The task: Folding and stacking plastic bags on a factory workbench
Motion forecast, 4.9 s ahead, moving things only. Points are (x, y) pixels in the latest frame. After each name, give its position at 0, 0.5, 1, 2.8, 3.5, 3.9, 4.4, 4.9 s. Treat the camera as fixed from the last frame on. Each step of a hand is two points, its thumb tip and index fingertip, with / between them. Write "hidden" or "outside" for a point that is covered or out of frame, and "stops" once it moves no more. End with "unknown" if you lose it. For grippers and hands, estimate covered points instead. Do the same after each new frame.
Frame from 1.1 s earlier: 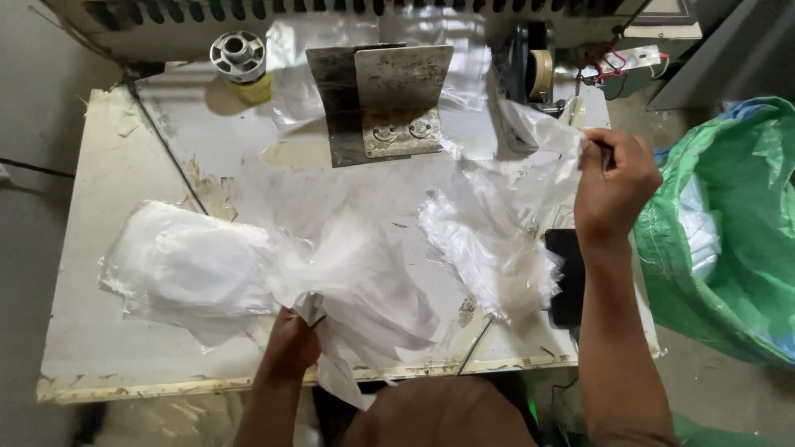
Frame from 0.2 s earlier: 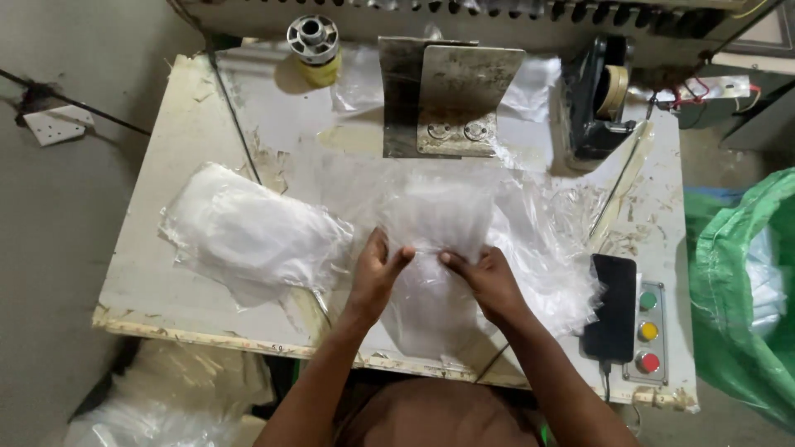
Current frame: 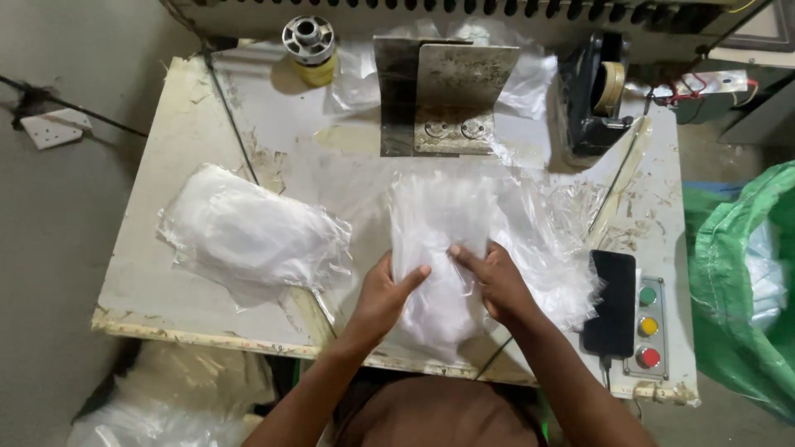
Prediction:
bundle of clear plastic bags: (440, 258) (434, 379) (418, 387) (438, 279) (425, 262) (433, 275) (414, 278) (413, 288)
left hand: (440, 261)/(421, 268) (401, 399)/(410, 406) (387, 406)/(387, 339) (365, 298)/(384, 282) (442, 313)/(451, 303) (257, 308)/(254, 306) (401, 274)/(386, 238) (425, 293)/(411, 250)
right hand: (444, 244)/(451, 244) (477, 377)/(461, 378) (446, 375)/(411, 375) (462, 285)/(457, 267) (476, 301)/(477, 301) (460, 290)/(457, 293) (443, 276)/(443, 278) (421, 300)/(425, 254)

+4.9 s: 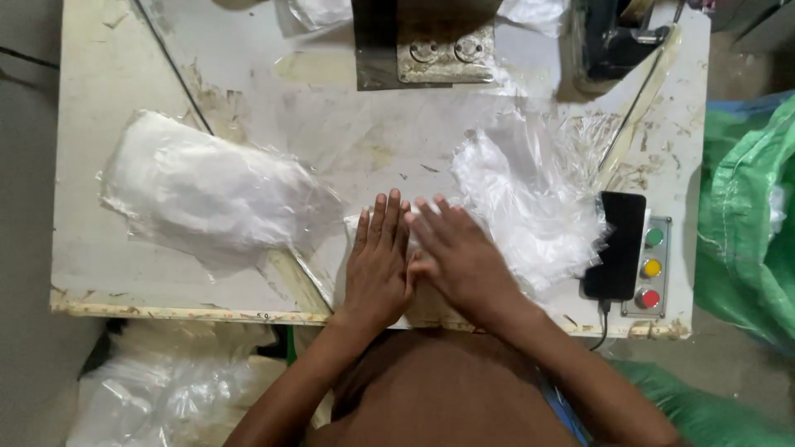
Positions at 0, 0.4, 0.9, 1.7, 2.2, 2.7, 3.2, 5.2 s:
bundle of clear plastic bags: (410, 248) (420, 233) (422, 260) (427, 284) (429, 240) (441, 224) (453, 232) (399, 153)
crinkled pile of clear plastic bags: (532, 209) (532, 209) (532, 209) (532, 209) (532, 209) (532, 209) (532, 209) (608, 134)
small piece of clear tape: hidden hidden hidden hidden outside (622, 83) (476, 265) hidden
left hand: (423, 251)/(405, 204) (405, 243)/(396, 200) (422, 254)/(413, 231) (423, 263)/(423, 246) (413, 256)/(444, 243) (435, 266)/(456, 255) (469, 256)/(475, 245) (218, 390)/(209, 395)
right hand: (420, 262)/(423, 211) (423, 246)/(432, 190) (436, 248)/(429, 221) (436, 244)/(440, 251) outside/(680, 20) (632, 69)/(620, 86) (474, 263)/(487, 259) (595, 161)/(604, 123)

